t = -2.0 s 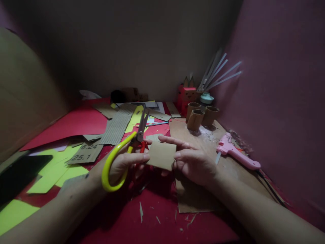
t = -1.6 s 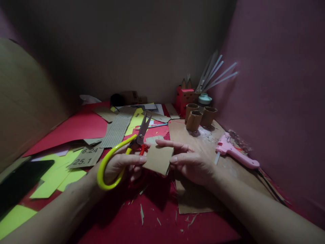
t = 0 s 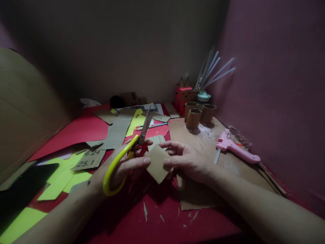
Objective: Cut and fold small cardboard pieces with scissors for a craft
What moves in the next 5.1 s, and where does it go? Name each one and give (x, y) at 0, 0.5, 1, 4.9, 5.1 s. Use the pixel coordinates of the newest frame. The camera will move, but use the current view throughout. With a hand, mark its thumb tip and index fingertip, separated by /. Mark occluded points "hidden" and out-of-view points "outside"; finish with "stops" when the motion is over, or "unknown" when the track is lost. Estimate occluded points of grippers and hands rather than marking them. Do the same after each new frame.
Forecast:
red and yellow handled scissors: (136, 144) (137, 143) (138, 146) hidden (127, 149)
bunch of small cardboard squares: (158, 163) (163, 159) (166, 159) (174, 145) (175, 144)
left hand: (150, 159)/(151, 142) (155, 157)/(155, 142) (158, 159)/(155, 146) unknown
right hand: (164, 164)/(157, 149) (166, 164)/(165, 149) (165, 165)/(165, 151) (176, 135)/(174, 134) (175, 135)/(172, 133)

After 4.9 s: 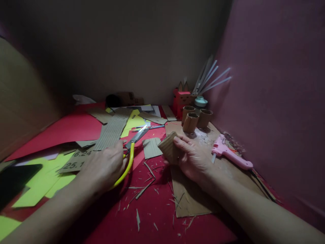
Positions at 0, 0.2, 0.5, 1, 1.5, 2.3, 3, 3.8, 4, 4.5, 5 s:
bunch of small cardboard squares: (171, 148) (172, 148) (168, 152) (168, 151) (163, 146) (152, 145) (158, 150) (160, 150) (163, 147) (172, 145) (178, 153)
right hand: (174, 138)/(171, 137) (173, 138)/(170, 136) (171, 142)/(163, 139) (175, 151)/(167, 131) (163, 164)/(164, 131) (163, 155)/(169, 152) (166, 151)/(168, 137) (167, 149)/(164, 134) (169, 145)/(166, 132) (177, 139)/(168, 133) (183, 137)/(175, 132)

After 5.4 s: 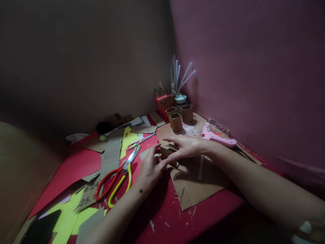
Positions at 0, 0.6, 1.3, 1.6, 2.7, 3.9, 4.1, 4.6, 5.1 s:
left hand: (170, 157)/(163, 145) (168, 154)/(166, 145) (169, 152)/(166, 147) (171, 152)/(167, 146) (168, 148)/(167, 143) (171, 150)/(167, 143) (170, 150)/(168, 144) (170, 150)/(168, 143) (169, 152)/(168, 145)
right hand: (168, 162)/(161, 143) (171, 158)/(159, 148) (177, 152)/(167, 139) (175, 147)/(168, 142) (173, 144)/(172, 141) (175, 145)/(171, 141) (174, 144)/(170, 141) (175, 144)/(170, 142) (171, 144)/(177, 151)

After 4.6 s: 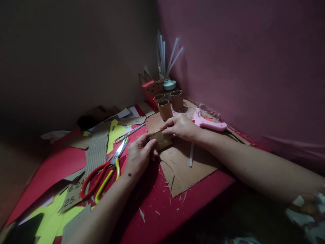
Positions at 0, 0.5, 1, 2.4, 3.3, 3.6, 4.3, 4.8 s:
bunch of small cardboard squares: (160, 140) (159, 143) (160, 148) (160, 153) (155, 148) stops
left hand: (158, 139)/(157, 133) (157, 142)/(156, 135) (157, 146)/(158, 139) (163, 157)/(168, 148) (160, 161)/(149, 137) (160, 160)/(149, 139) (158, 159)/(154, 138) (155, 163)/(152, 138)
right hand: (164, 133)/(159, 132) (159, 133)/(166, 140) (158, 153)/(149, 139) (156, 169)/(140, 148) (148, 168)/(140, 135) (148, 167)/(143, 139) (152, 169)/(143, 142) (153, 146)/(144, 131)

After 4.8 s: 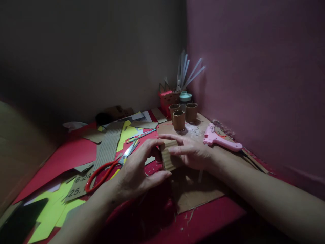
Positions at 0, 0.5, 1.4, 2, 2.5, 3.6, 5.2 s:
bunch of small cardboard squares: (171, 155) (174, 152) (177, 145) (179, 145) (174, 145) (182, 138) (174, 153)
left hand: (167, 170)/(169, 145) (171, 173)/(171, 145) (160, 151)/(160, 137) (168, 162)/(167, 144) (171, 163)/(168, 144) (167, 157)/(165, 144) (173, 163)/(180, 161)
right hand: (169, 152)/(160, 136) (165, 156)/(162, 138) (174, 132)/(170, 133) (171, 139)/(170, 127) (164, 163)/(166, 125) (181, 123)/(173, 131) (172, 135)/(177, 143)

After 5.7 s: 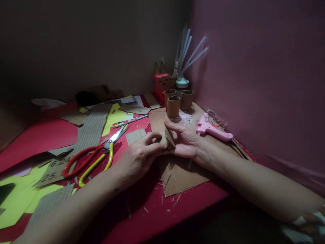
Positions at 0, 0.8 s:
left hand: (162, 150)/(173, 150) (155, 133)/(153, 139)
right hand: (162, 122)/(163, 128) (159, 131)/(156, 129)

